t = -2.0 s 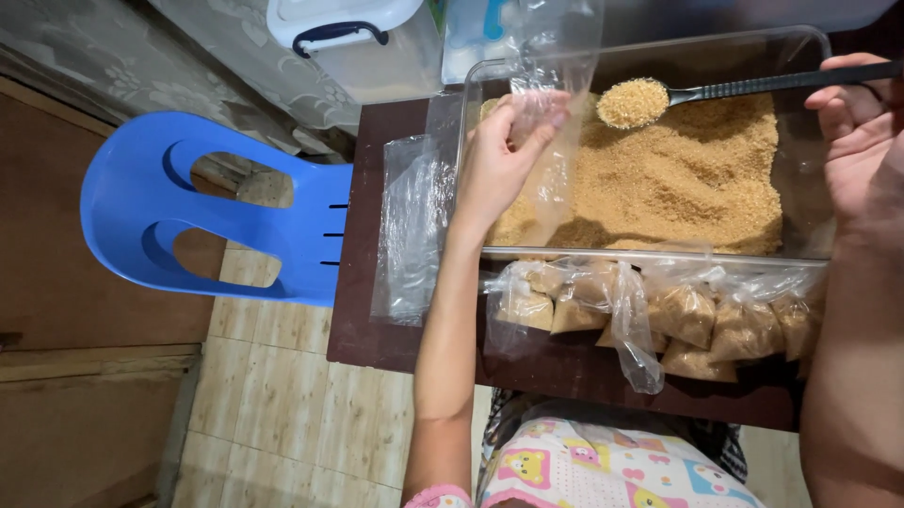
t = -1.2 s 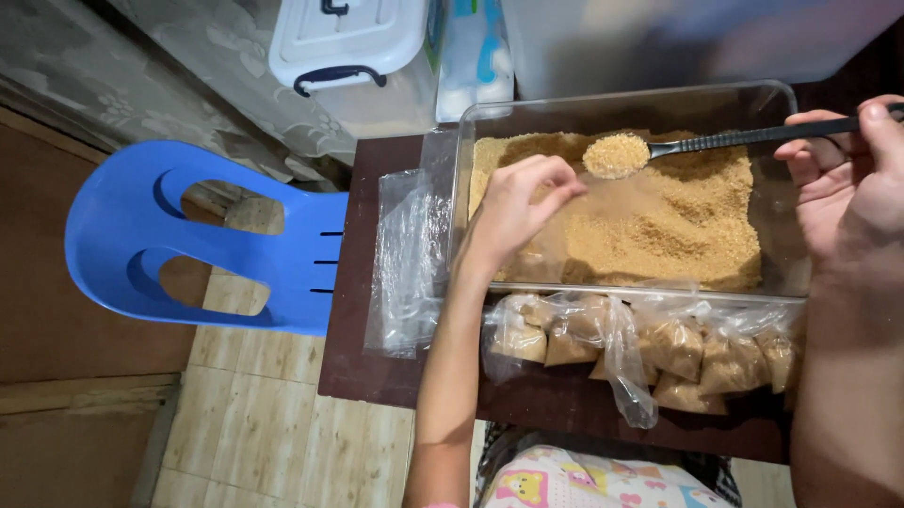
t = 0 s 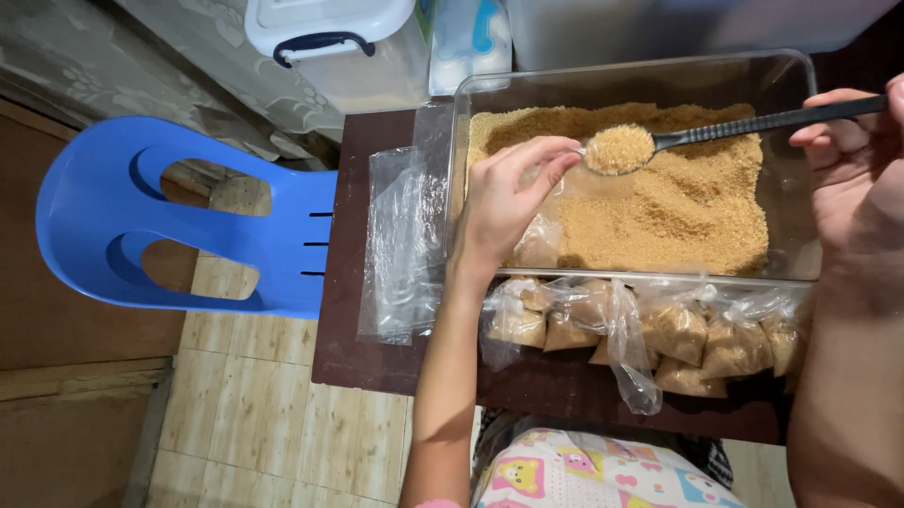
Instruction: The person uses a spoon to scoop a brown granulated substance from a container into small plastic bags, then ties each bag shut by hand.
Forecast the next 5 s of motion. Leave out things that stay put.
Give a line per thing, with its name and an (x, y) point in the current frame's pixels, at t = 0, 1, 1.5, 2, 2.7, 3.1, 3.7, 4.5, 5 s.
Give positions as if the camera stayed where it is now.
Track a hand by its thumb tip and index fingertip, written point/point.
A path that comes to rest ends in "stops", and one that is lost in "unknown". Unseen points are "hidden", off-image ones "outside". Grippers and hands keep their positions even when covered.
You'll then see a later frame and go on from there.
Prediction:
black long-handled spoon: (732, 127) (752, 125) (745, 142) (740, 142) (727, 145) (706, 146) (670, 161) (751, 115) (731, 143)
small clear plastic bag: (554, 212) (546, 205) (546, 209) (549, 227) (550, 225) (552, 234) (570, 223) (546, 188) (532, 157)
left hand: (574, 164)/(581, 146) (552, 151)/(544, 159) (567, 156)/(555, 133) (559, 164)/(571, 156) (557, 170)/(571, 143) (562, 176)/(575, 137) (583, 179)/(597, 140) (533, 155)/(535, 111) (534, 105)/(539, 47)
right hand: (900, 84)/(847, 105) outside/(877, 113) outside/(858, 121) outside/(858, 126) (883, 120)/(821, 126) (880, 107)/(789, 123) (757, 134)/(770, 127) outside/(842, 143) (854, 112)/(838, 116)

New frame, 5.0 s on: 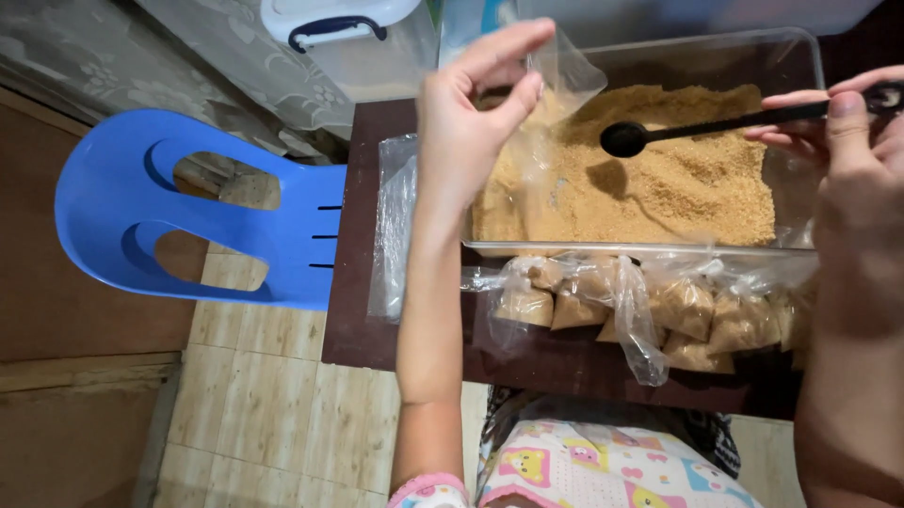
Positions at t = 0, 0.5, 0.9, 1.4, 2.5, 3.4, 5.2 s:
black long-handled spoon: (734, 123) (721, 121) (711, 108) (673, 167) (732, 118) (731, 137) (746, 120)
small clear plastic bag: (540, 134) (543, 139) (539, 143) (521, 132) (505, 148) (526, 147) (511, 162)
left hand: (543, 84)/(548, 24) (543, 87)/(562, 38) (508, 101)/(517, 56) (497, 114)/(511, 68) (482, 127)/(476, 72) (518, 130)/(518, 80) (618, 135)/(639, 97)
right hand: (854, 88)/(839, 93) (832, 82)/(833, 83) (821, 71)/(815, 73) (747, 134)/(740, 141) (880, 131)/(867, 125) (884, 134)/(867, 129) outside/(849, 147)

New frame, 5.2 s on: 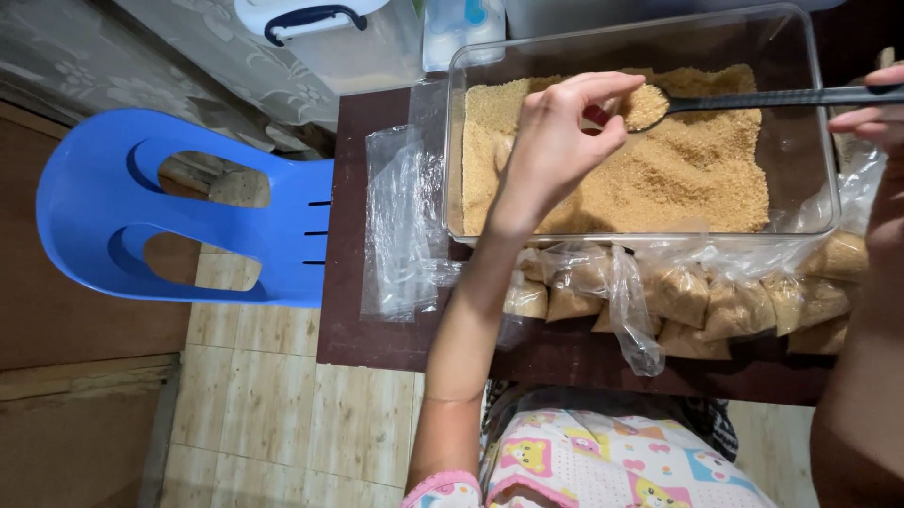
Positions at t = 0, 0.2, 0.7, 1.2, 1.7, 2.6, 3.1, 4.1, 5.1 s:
black long-handled spoon: (749, 99) (730, 111) (713, 125) (713, 132) (713, 137) (702, 125) (726, 104) stops
small clear plastic bag: (506, 152) (513, 155) (586, 155) (537, 123) (488, 100) (516, 116) (517, 115) (531, 121) (533, 122)
left hand: (616, 120)/(638, 79) (635, 124)/(655, 81) (599, 115)/(619, 71) (540, 101)/(534, 48) (446, 82)/(423, 36) (485, 99)/(475, 56) (487, 100)/(478, 57) (505, 107)/(502, 61) (506, 110)/(506, 64)
right hand: outside/(857, 124) (877, 74)/(836, 86) (813, 120)/(756, 128) unknown

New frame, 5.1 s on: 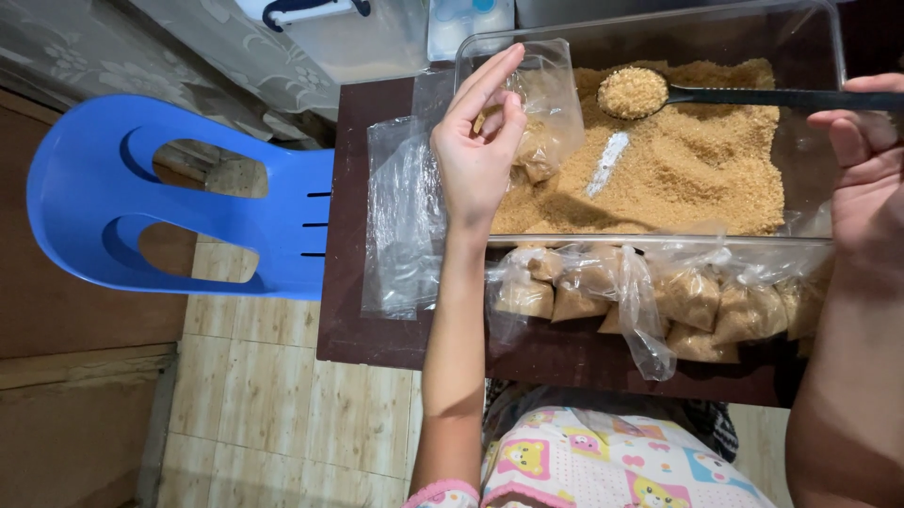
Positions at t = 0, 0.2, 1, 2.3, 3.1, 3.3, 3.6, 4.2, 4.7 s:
black long-handled spoon: (746, 96) (746, 99) (746, 106) (751, 106) (749, 110) (758, 100) (765, 96) (747, 120) (743, 125)
small clear plastic bag: (544, 116) (543, 116) (550, 147) (576, 182) (582, 189) (580, 183) (573, 158) (575, 151) (593, 135)
left hand: (515, 102)/(517, 54) (516, 103)/(516, 54) (530, 109)/(512, 149) (584, 156)/(611, 111) (594, 161)/(619, 108) (593, 157)/(609, 100) (583, 132)/(557, 60) (555, 152)/(602, 98) (576, 163)/(634, 115)
right hand: outside/(879, 87) outside/(865, 90) outside/(877, 94) outside/(885, 96) outside/(884, 99) outside/(893, 96) outside/(888, 95) outside/(873, 105) outside/(875, 105)

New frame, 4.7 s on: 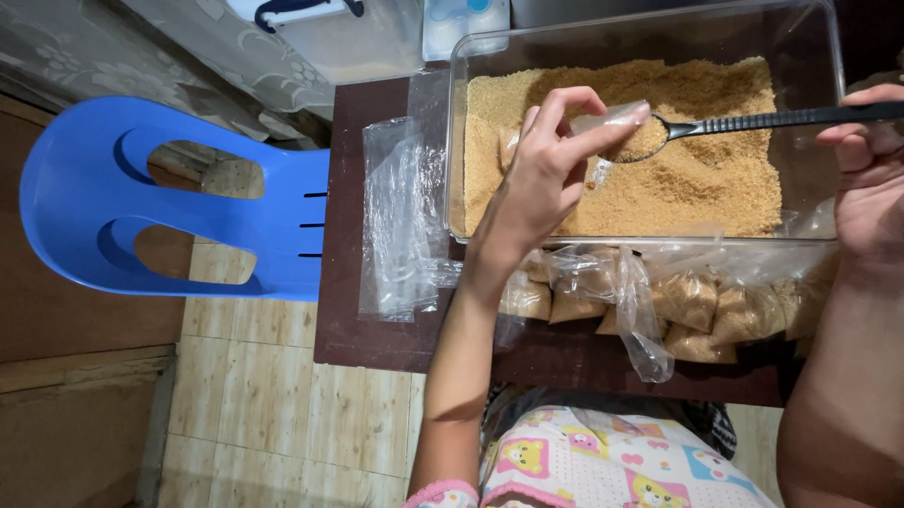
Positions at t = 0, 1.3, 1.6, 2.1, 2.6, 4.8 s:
black long-handled spoon: (742, 121) (743, 124) (750, 109) (765, 96) (750, 73) (790, 52)
small clear plastic bag: (590, 133) (592, 136) (560, 144) (562, 131) (559, 167) (578, 121)
left hand: (574, 161)/(632, 113) (579, 168)/(640, 138) (533, 163)/(586, 110) (541, 124)/(557, 95) (574, 111)/(587, 63) (570, 81)/(578, 54)
right hand: outside/(875, 100) outside/(869, 102) outside/(877, 94) outside/(891, 86) outside outside/(884, 76)

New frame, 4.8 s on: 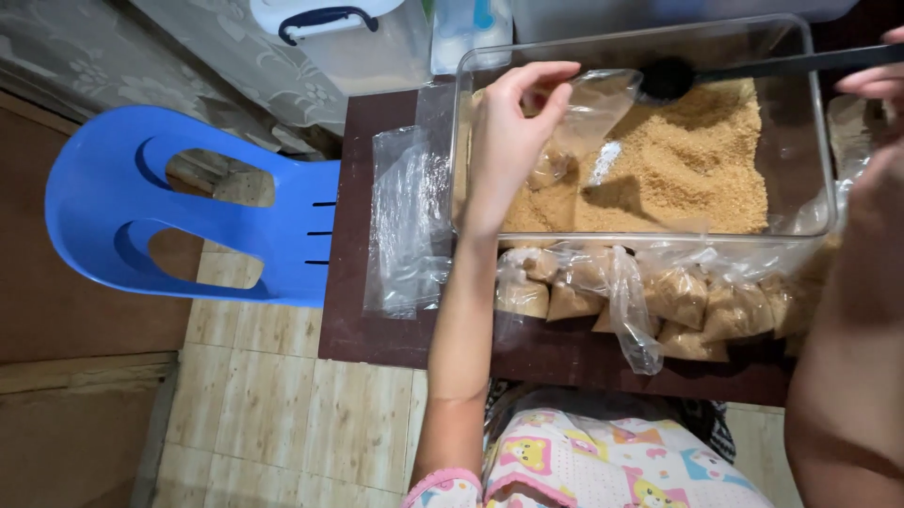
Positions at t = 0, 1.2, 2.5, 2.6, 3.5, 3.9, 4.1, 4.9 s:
black long-handled spoon: (770, 66) (716, 94) (716, 94) (716, 94) (716, 94) (716, 94) (716, 94) hidden
small clear plastic bag: (576, 127) (615, 99) (657, 111) (670, 113) (664, 106) (653, 101) (650, 93) (682, 85)
left hand: (568, 91)/(576, 66) (622, 150)/(610, 114) (649, 111)/(657, 110) (665, 124)/(668, 121) (629, 79)/(658, 100) (636, 92)/(665, 115) (665, 115)/(651, 115) (658, 121)/(664, 117)
right hand: outside/(863, 92) (716, 84)/(645, 61) (672, 137)/(655, 150) (684, 123)/(672, 137) (697, 110)/(672, 135) (685, 114)/(666, 151) (681, 127)/(664, 154) (682, 119)/(663, 130)

